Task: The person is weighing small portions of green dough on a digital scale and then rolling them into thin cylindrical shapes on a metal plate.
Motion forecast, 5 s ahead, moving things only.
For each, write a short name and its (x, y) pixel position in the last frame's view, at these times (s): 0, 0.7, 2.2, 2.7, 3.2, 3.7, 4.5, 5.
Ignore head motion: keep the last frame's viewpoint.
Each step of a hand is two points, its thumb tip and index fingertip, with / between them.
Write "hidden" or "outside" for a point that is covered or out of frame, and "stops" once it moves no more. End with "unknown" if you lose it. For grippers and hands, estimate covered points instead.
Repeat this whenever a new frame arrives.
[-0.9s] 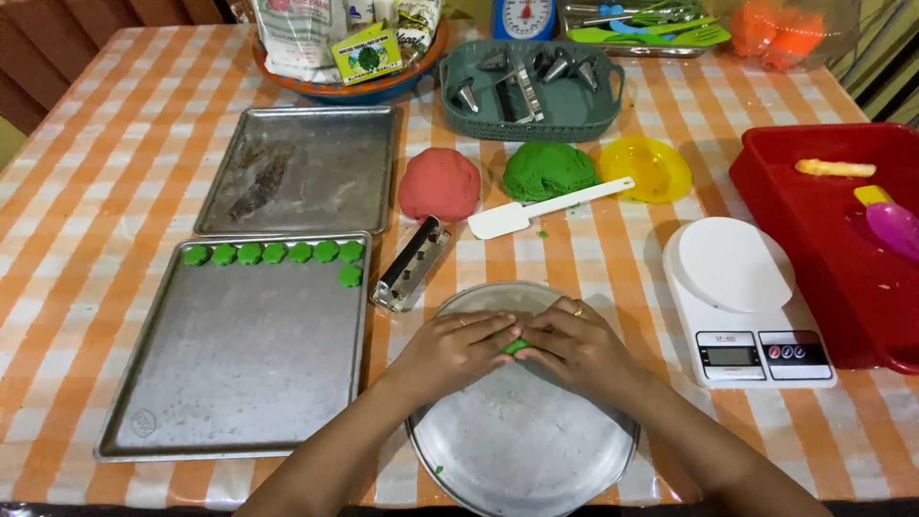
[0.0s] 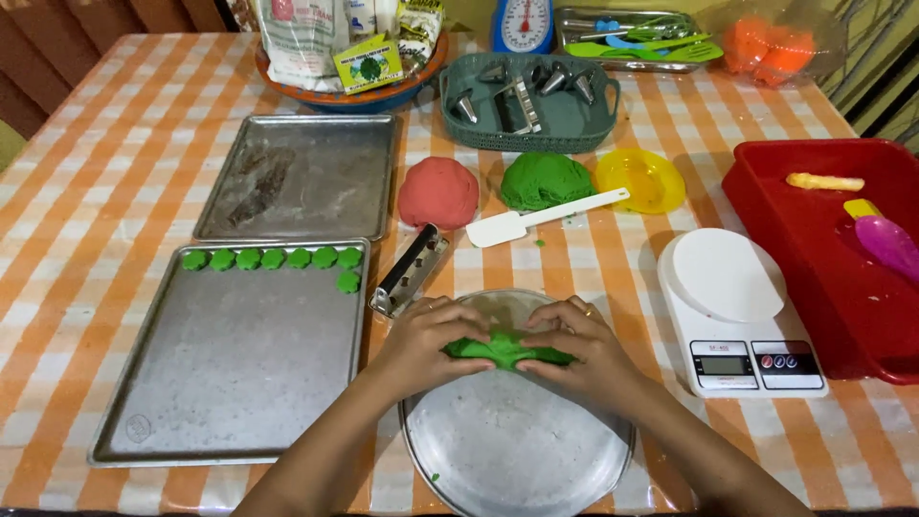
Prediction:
left hand: (497, 361)/(491, 342) (500, 383)/(494, 327) (514, 381)/(520, 340) (501, 433)/(508, 357) (508, 400)/(492, 375) (491, 399)/(467, 382) (503, 391)/(465, 403) (507, 393)/(471, 402)
right hand: (518, 359)/(514, 343) (536, 380)/(540, 346) (516, 380)/(509, 364) (509, 418)/(504, 381) (515, 405)/(499, 383) (511, 410)/(492, 337) (503, 385)/(488, 340) (527, 394)/(496, 326)

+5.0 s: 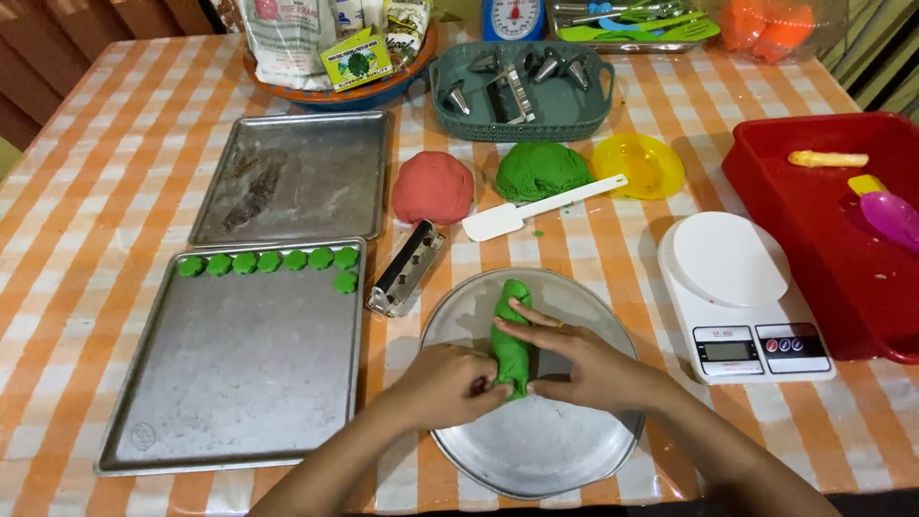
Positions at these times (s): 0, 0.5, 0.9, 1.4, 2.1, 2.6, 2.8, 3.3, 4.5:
left hand: (508, 390)/(472, 400) (500, 393)/(480, 386) (500, 382)/(480, 382) (510, 397)/(475, 381) (502, 386)/(483, 377) (504, 374)/(482, 377) (498, 372)/(475, 375) (475, 324)/(468, 335) (473, 324)/(512, 316)
right hand: (528, 390)/(494, 323) (524, 390)/(500, 325) (520, 381)/(497, 330) (511, 399)/(493, 353) (515, 382)/(492, 346) (515, 366)/(492, 350) (511, 374)/(492, 352) (505, 346)/(496, 330) (532, 345)/(544, 311)

